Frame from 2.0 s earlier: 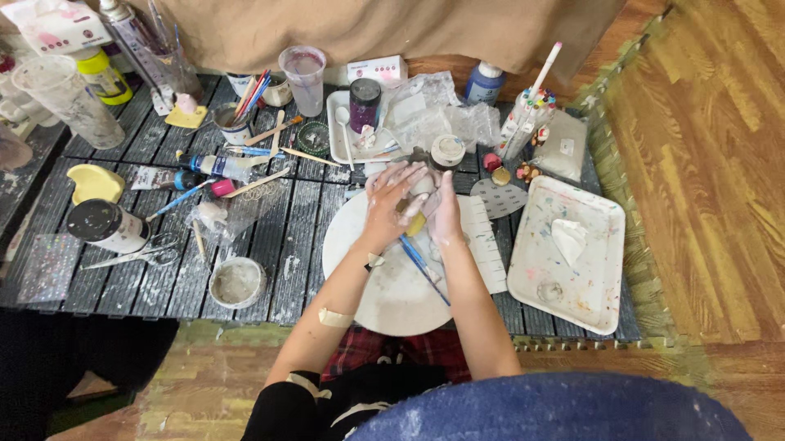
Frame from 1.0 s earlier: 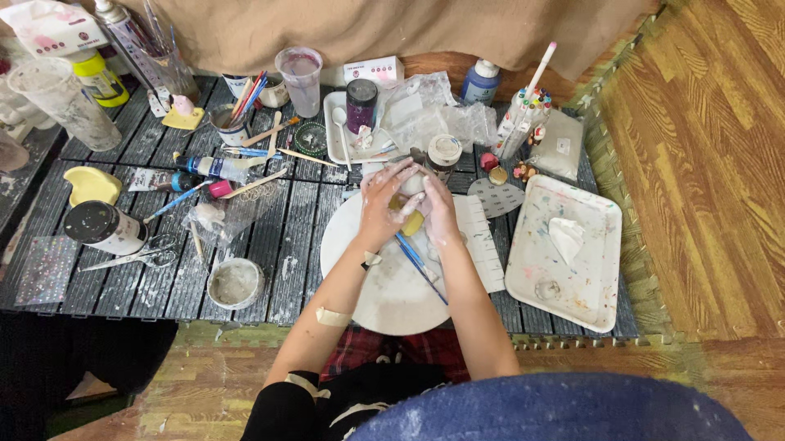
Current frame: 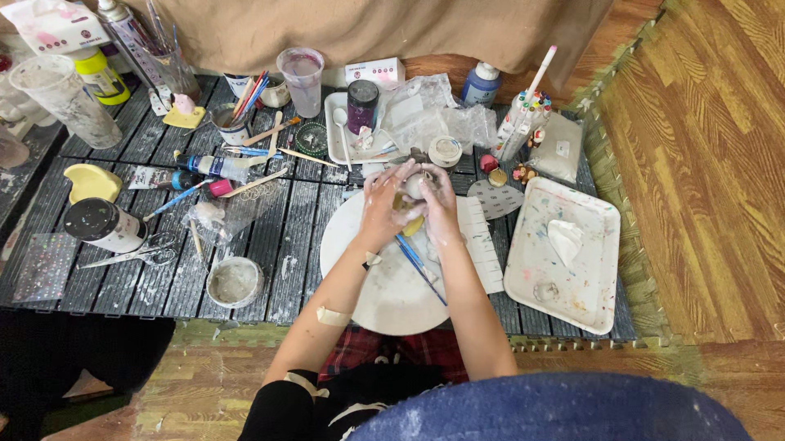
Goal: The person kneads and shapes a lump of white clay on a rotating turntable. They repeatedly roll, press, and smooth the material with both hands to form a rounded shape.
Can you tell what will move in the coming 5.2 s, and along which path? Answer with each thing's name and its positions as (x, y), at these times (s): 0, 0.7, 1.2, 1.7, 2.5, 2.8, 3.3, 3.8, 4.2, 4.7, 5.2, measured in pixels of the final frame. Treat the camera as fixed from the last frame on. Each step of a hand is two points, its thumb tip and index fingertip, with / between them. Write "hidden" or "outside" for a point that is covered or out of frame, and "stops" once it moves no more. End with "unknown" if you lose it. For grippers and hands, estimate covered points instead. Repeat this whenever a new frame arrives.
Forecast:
white clay ball: (417, 186) (418, 188) (417, 191) (411, 186) hidden hidden hidden (386, 195) (408, 194) (410, 197) (416, 198)
left hand: (423, 208)/(412, 165) (423, 208)/(415, 173) (427, 206)/(416, 174) (415, 202)/(398, 159) (380, 181)/(411, 172) (379, 187)/(399, 173) (369, 189)/(397, 163) (343, 182)/(386, 157) (390, 182)/(407, 176) (383, 189)/(407, 184) (388, 190)/(409, 183)
right hand: (421, 183)/(424, 169) (414, 190)/(419, 167) (431, 178)/(418, 170) (410, 193)/(420, 173) (390, 189)/(394, 150) (379, 182)/(382, 149) (360, 211)/(363, 172) (377, 206)/(387, 172) (389, 196)/(396, 179) (394, 197)/(399, 186) (399, 191)/(406, 180)

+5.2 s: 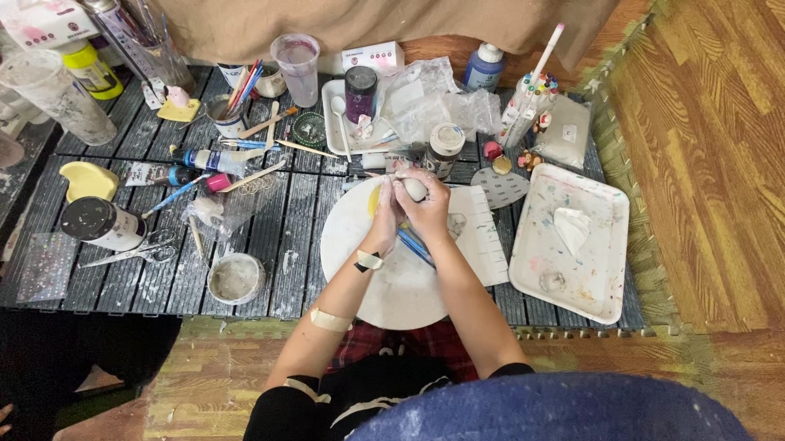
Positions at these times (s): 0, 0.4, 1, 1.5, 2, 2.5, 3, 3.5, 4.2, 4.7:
white clay ball: (415, 189) (415, 190) (415, 195) (411, 191) (421, 184) (403, 183) (398, 179) (397, 182) (399, 180) (428, 179)
left hand: (386, 181)/(408, 173) (393, 186)/(406, 177) (397, 196)/(409, 188) (391, 191)/(405, 180) (393, 180)/(412, 177) (405, 184)/(408, 176) (401, 181)/(404, 173) (407, 185)/(404, 174) (377, 176)/(395, 168) (403, 184)/(401, 158)
right hand: (397, 183)/(403, 171) (400, 189)/(407, 163) (397, 188)/(392, 176) (396, 185)/(397, 179) (405, 177)/(417, 168) (386, 188)/(395, 169) (395, 189)/(400, 161) (386, 192)/(395, 166) (386, 192)/(396, 165) (418, 173)/(424, 156)

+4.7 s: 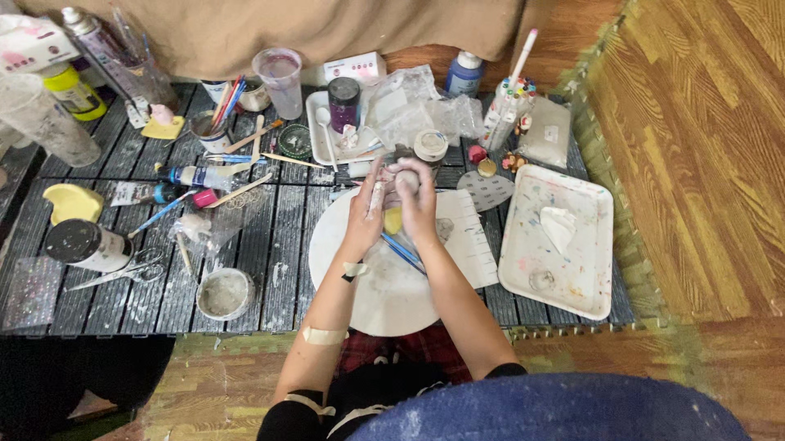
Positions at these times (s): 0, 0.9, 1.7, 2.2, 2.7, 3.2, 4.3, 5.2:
white clay ball: (407, 183) (382, 280) (361, 266) (375, 190) (367, 180) stops
round yellow sponge: (392, 219) (392, 219) (405, 198) (416, 190) (390, 173) (377, 175) (380, 184) (366, 199)
left hand: (383, 188)/(380, 162) (389, 295)/(380, 261) (380, 279)/(361, 237) (381, 208)/(377, 175) (379, 192)/(360, 159) (380, 195)/(365, 161) (375, 192)/(361, 161) (373, 193)/(363, 158)
right hand: (397, 177)/(402, 159) (384, 203)/(395, 182) (414, 207)/(421, 179) (429, 188)/(425, 170) (383, 178)/(397, 159) (374, 191)/(391, 167) (385, 187)/(389, 179) (373, 201)/(372, 194)

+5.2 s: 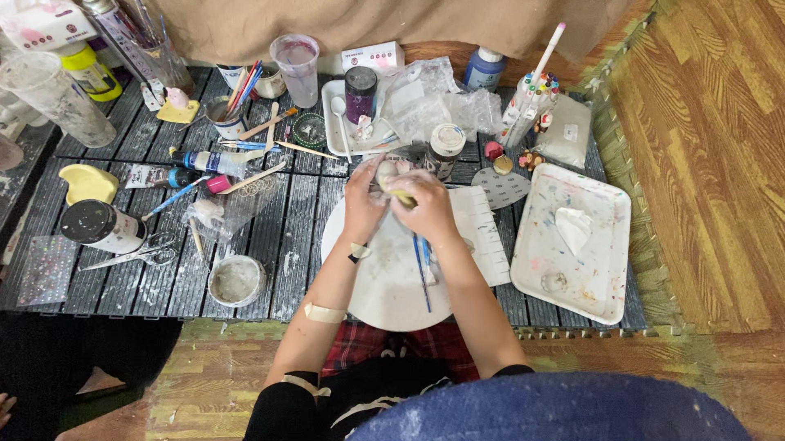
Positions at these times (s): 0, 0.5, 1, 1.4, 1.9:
round yellow sponge: (400, 192) (417, 179) (423, 188) (411, 194) (413, 195)
right hand: (394, 194)/(393, 187) (411, 179)/(412, 165) (411, 186)/(410, 178) (403, 192)/(399, 184) (401, 193)/(397, 187)

